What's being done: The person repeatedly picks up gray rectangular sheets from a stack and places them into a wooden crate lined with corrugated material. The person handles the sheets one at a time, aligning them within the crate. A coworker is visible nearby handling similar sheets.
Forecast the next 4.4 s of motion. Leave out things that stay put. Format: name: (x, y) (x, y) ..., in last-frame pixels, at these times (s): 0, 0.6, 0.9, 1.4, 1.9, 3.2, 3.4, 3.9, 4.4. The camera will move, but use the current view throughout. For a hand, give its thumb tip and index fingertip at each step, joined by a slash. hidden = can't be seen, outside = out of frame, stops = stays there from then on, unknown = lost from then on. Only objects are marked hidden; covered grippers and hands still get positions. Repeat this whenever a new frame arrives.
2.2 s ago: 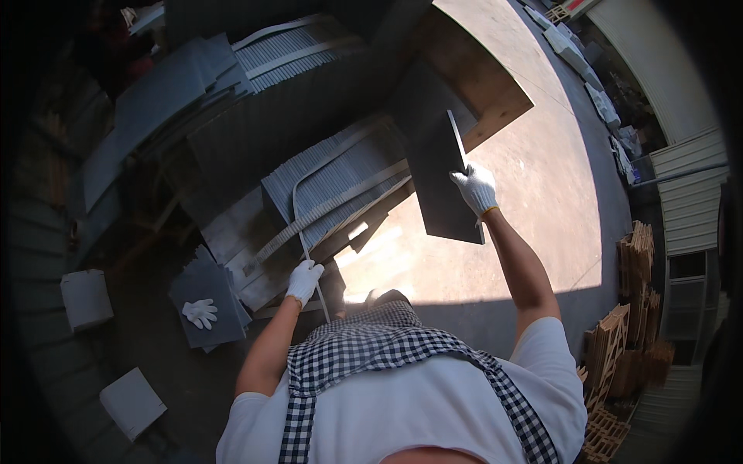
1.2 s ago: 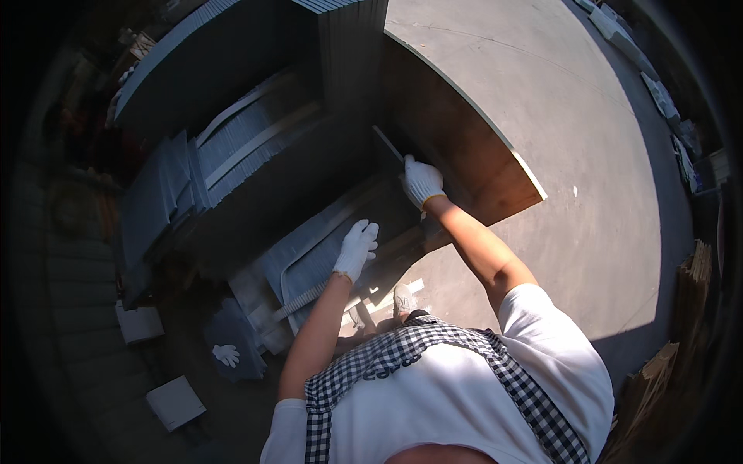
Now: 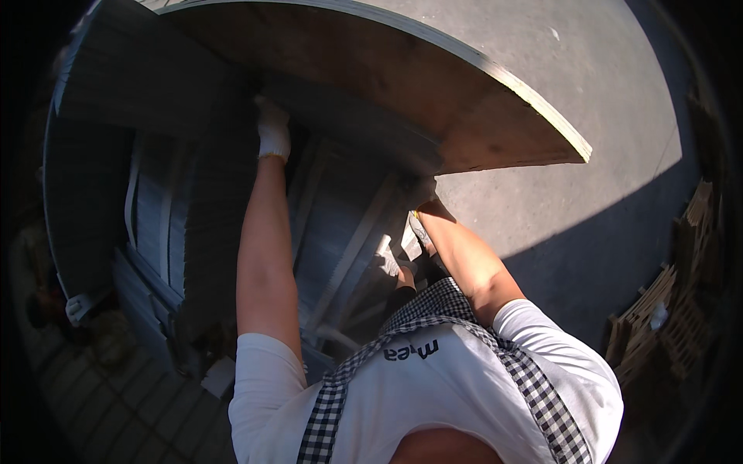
dark gray square tile: (342, 133) (348, 127) (360, 123) (367, 122) stops
gray square tile: hidden hidden hidden (126, 94) (126, 94) (123, 103) (132, 96) (107, 143) (266, 309)
left hand: (279, 119)/(274, 104) (287, 102)/(272, 89) (269, 92)/(285, 95) (320, 169)/(329, 170) (342, 304)/(353, 303) (354, 318)/(362, 321) (369, 328)/(378, 330) (327, 319)/(336, 312) (271, 387)/(273, 355)
right hand: (402, 167)/(407, 154) (407, 164)/(403, 159) (419, 159)/(409, 161) (396, 183)/(395, 188) (82, 87)/(76, 62) (81, 126)/(91, 91) (93, 123)/(98, 104) (67, 161)/(82, 129) (237, 321)/(249, 303)

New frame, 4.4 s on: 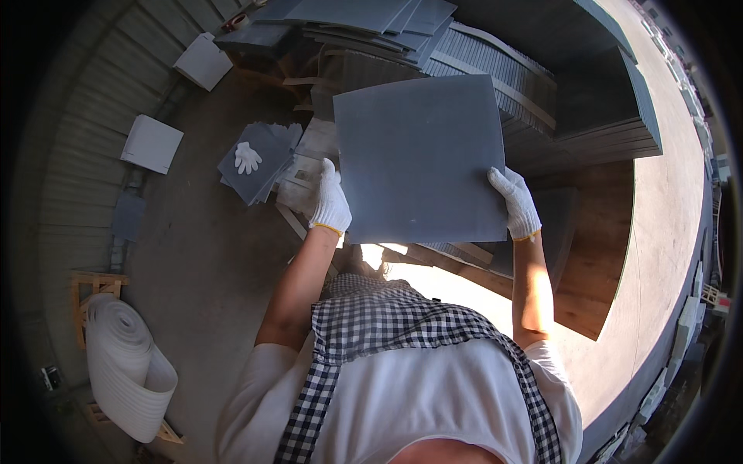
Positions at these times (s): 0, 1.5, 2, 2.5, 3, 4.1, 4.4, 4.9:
gray square tile: (421, 160) (214, 241) (214, 220) (176, 184) (185, 135) (260, 75) (257, 73) (252, 74)
left hand: (325, 154)/(359, 157) (175, 270)/(185, 270) (177, 232)/(187, 236) (144, 189)/(151, 194) (157, 134)/(161, 140) (230, 65)/(237, 73) stops
right hand: (493, 166)/(480, 168) (245, 225)/(241, 224) (228, 213)/(230, 211) (179, 183)/(182, 184) (185, 141)/(190, 139) (252, 101)/(259, 98) (239, 92)/(247, 94) (243, 46)/(252, 39)

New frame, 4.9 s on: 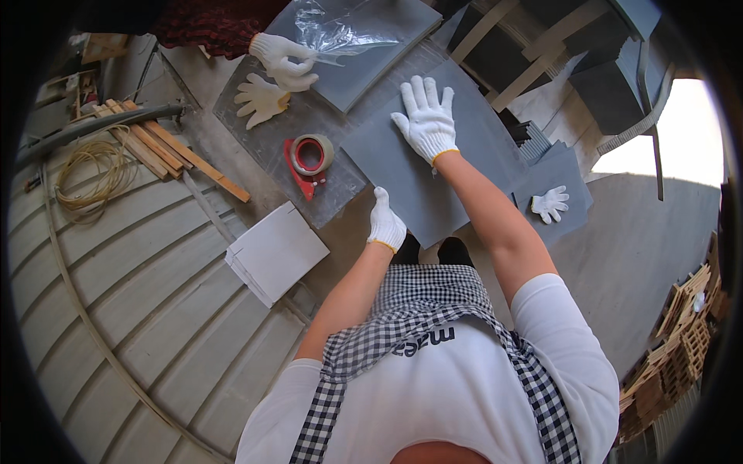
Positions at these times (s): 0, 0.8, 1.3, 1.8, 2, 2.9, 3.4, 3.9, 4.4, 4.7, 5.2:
gray square tile: (432, 153) (428, 148) (430, 149) (431, 151) (438, 141) (405, 104) (411, 75) (417, 3) outside outside outside
left hand: (376, 185)/(394, 180) (365, 181)/(386, 179) (366, 181)/(387, 177) (367, 173)/(387, 173) (367, 165)/(386, 162) (339, 150)/(324, 131) (352, 131)/(341, 126) (357, 55)/(358, 55) outside outside (399, 68)/(376, 49)
right hand: (399, 116)/(410, 87) (486, 177)/(501, 157) (477, 182)/(497, 159) (474, 201)/(479, 186) (531, 195)/(554, 173) (469, 53)/(458, 49) (464, 46)/(458, 42) outside outside outside outside

